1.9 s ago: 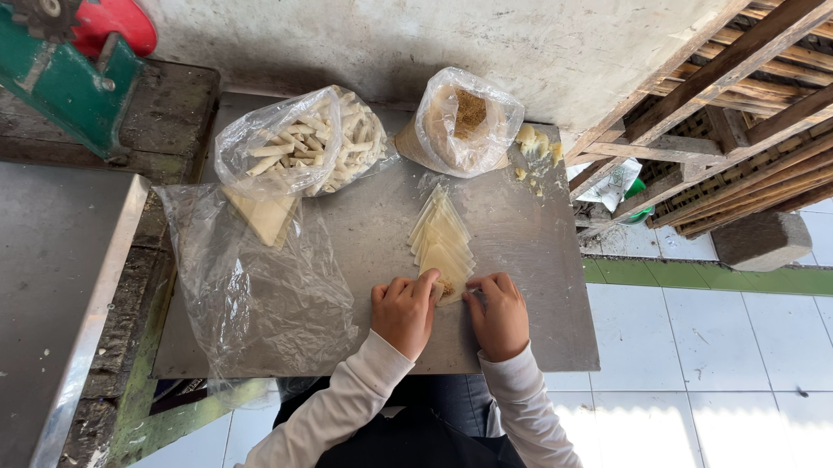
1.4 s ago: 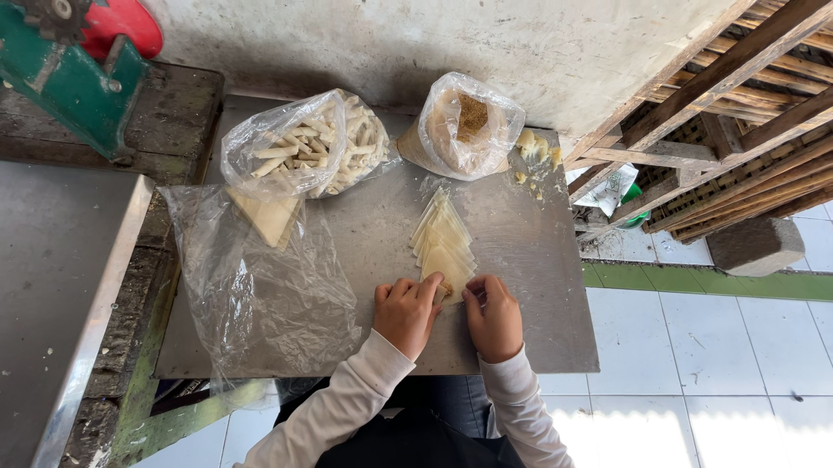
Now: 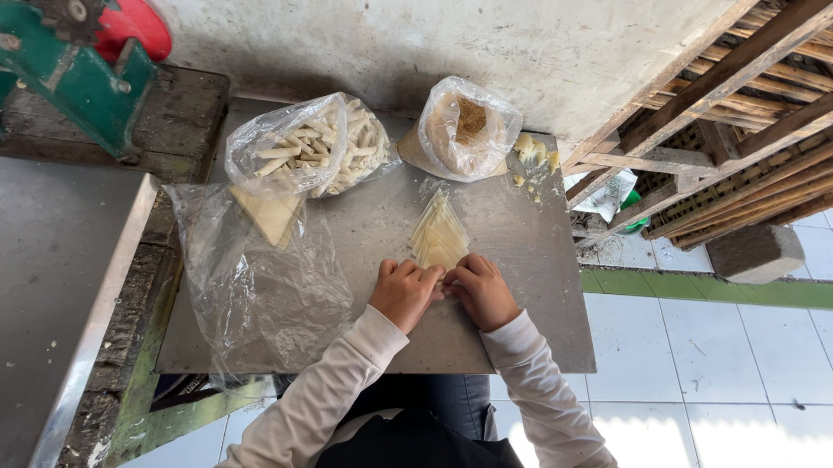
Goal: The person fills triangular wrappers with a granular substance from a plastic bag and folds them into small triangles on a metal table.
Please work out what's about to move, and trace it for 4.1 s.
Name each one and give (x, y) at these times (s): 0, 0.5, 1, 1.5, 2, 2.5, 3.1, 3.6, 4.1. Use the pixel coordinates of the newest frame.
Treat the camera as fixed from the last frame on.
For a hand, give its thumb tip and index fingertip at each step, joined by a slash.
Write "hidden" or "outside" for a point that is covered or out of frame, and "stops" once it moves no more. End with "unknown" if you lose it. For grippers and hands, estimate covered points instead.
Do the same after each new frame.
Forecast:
triangular pastry wrapper: (441, 279) (440, 284) (438, 279) (435, 276) (432, 281) (432, 269) (443, 238) (329, 138) hidden
left hand: (437, 287)/(439, 270) (438, 291)/(436, 270) (435, 284)/(430, 266) (436, 281)/(428, 262) (433, 307)/(424, 264) (432, 304)/(418, 259) (434, 308)/(414, 259) (430, 294)/(417, 264) (425, 303)/(420, 277)
right hand: (450, 291)/(449, 283) (448, 286)/(448, 280) (445, 279)/(445, 272) (442, 278)/(444, 270) (444, 286)/(446, 278) (438, 266)/(447, 251) (436, 240)/(438, 234) (334, 125)/(328, 120) (488, 146)/(497, 141)

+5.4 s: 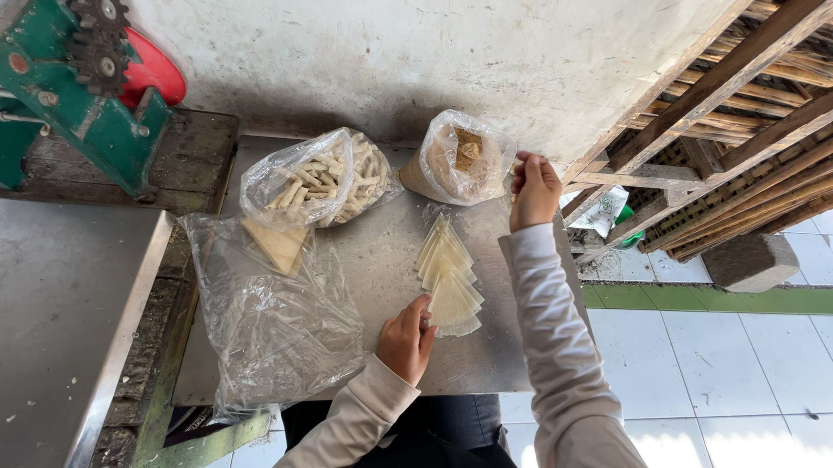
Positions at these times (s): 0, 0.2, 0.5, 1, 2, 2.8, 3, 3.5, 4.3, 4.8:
small clear plastic spoon: (492, 160) (515, 185) (489, 278) (470, 317) hidden hidden hidden hidden hidden hidden
left hand: (436, 329)/(428, 297) (434, 330)/(425, 297) (432, 326)/(422, 296) (433, 323)/(422, 295) (438, 324)/(437, 295) (449, 336)/(455, 309) (448, 326)/(454, 305) (442, 314)/(446, 292) stops
right hand: (534, 155)/(520, 157) (563, 190)/(549, 191) (534, 274)/(521, 273) (502, 315)/(492, 316) (489, 207)/(515, 182) (465, 320)/(465, 316) (457, 329)/(453, 320) (454, 317)/(459, 310) stops

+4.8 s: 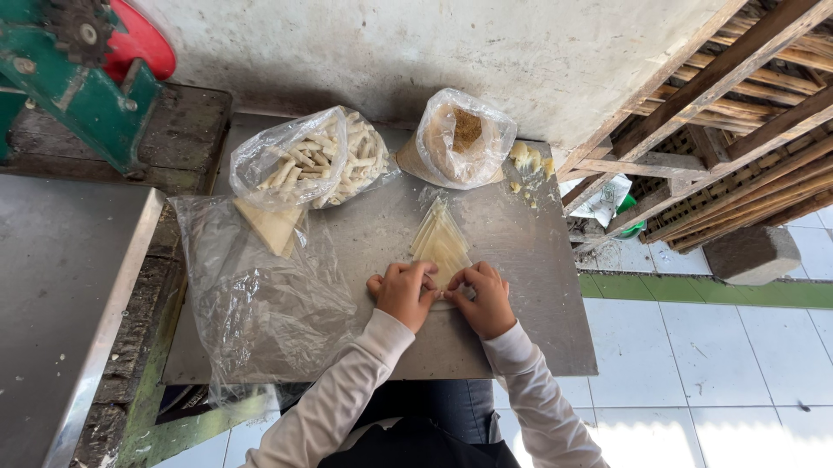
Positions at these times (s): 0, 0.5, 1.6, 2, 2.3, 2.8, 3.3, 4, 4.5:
triangular pastry wrapper: (441, 290) (440, 288) (436, 285) (427, 261) (429, 261) (387, 167) hidden hidden hidden
left hand: (439, 294)/(435, 275) (438, 290)/(431, 271) (438, 301)/(429, 264) (440, 308)/(412, 256) (435, 310)/(410, 261) (436, 308)/(416, 262) (427, 307)/(420, 275) (423, 308)/(426, 281) (426, 315)/(424, 283)
right hand: (447, 294)/(453, 290) (447, 292)/(453, 288) (445, 289)/(451, 275) (426, 240)/(442, 226) (437, 274)/(433, 254) (402, 172)/(400, 173) (485, 117)/(496, 108) (470, 119)/(468, 117) (480, 123)/(474, 122)

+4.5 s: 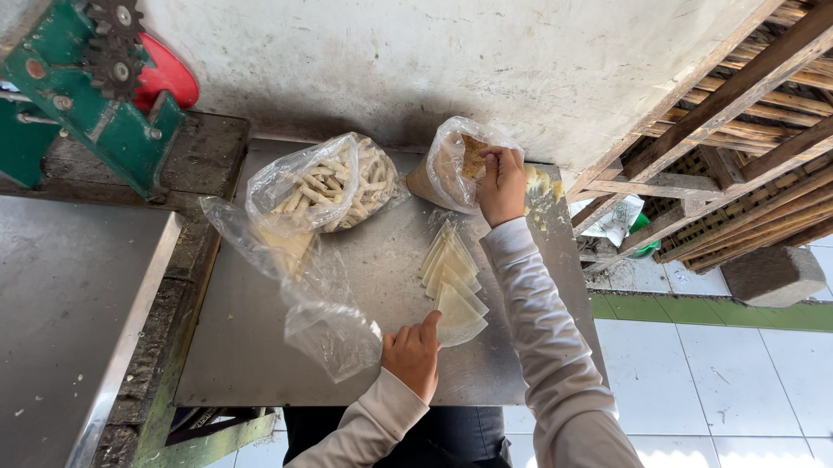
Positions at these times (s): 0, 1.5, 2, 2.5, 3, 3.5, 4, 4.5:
small clear plastic spoon: (479, 156) (480, 326) (539, 261) hidden hidden hidden hidden hidden
left hand: (439, 344)/(437, 312) (439, 338)/(441, 308) (441, 336)/(447, 311) (448, 344)/(452, 315) (456, 349)/(460, 318) (455, 340)/(458, 316) (453, 330)/(453, 308) (454, 321)/(451, 301)
right hand: (492, 155)/(485, 154) (507, 321)/(498, 325) (577, 252)/(568, 250) (484, 275)/(499, 261) (477, 330)/(481, 324) (465, 333)/(459, 325) (463, 323)/(464, 322) (458, 318)/(463, 315)

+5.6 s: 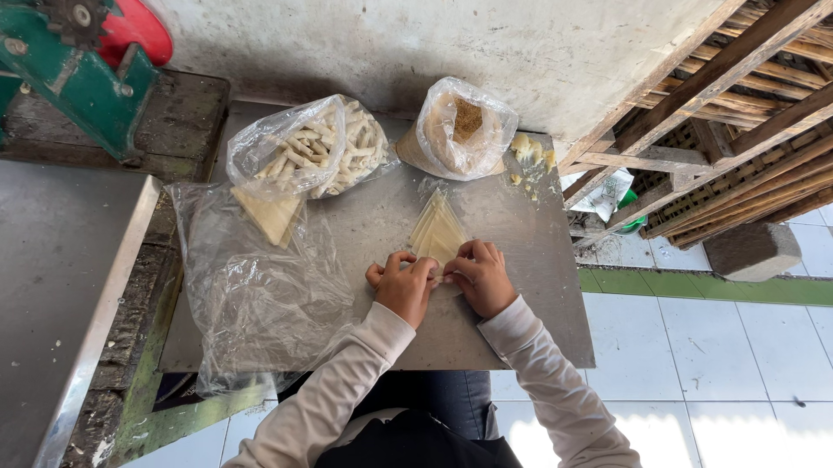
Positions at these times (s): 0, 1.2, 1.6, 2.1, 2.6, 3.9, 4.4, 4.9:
triangular pastry wrapper: (439, 276) (346, 180) hidden hidden hidden hidden hidden hidden
small clear plastic spoon: hidden hidden (463, 134) (465, 120) (482, 127) (474, 281) (490, 272) hidden
left hand: (437, 284)/(435, 269) (352, 177)/(336, 162) (276, 126)/(230, 102) (430, 294)/(421, 264) (427, 291)/(425, 262) (432, 251)/(443, 238) (421, 273)/(413, 250) (425, 296)/(422, 267)
right hand: (448, 280)/(447, 272) (500, 176)/(506, 171) (464, 136)/(464, 132) (473, 120)/(475, 117) (503, 128)/(499, 122) (505, 286)/(498, 280) (527, 280)/(522, 273) (495, 151)/(535, 117)

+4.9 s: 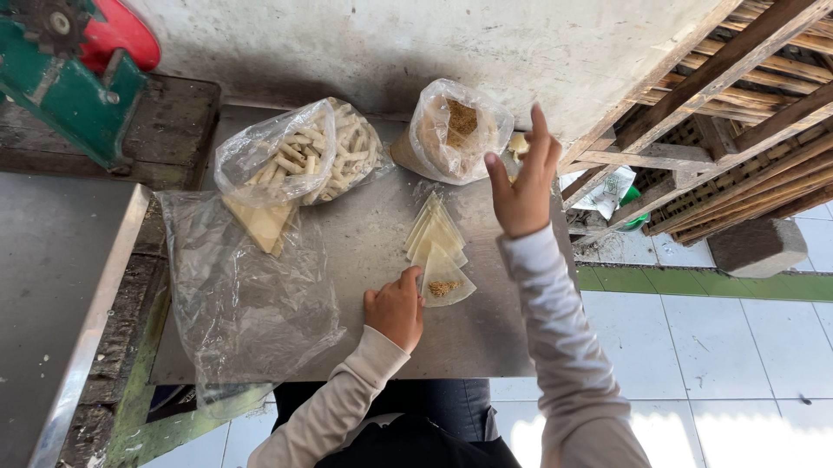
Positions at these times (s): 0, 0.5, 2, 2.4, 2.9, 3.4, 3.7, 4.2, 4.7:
left hand: (421, 301)/(418, 272) (439, 297)/(437, 263) (442, 288)/(438, 266) (435, 289)/(443, 270) (438, 300)/(441, 278) (444, 296)/(444, 280) (437, 294)/(436, 271) (433, 288)/(422, 250) (449, 285)/(447, 249)
right hand: (489, 154)/(529, 119) (472, 293)/(477, 285) (448, 285)/(452, 281) (450, 295)/(452, 287) (451, 297)/(453, 293) (453, 297)/(455, 292) (449, 294)/(452, 288) (444, 284)/(450, 268) (472, 214)/(484, 208)

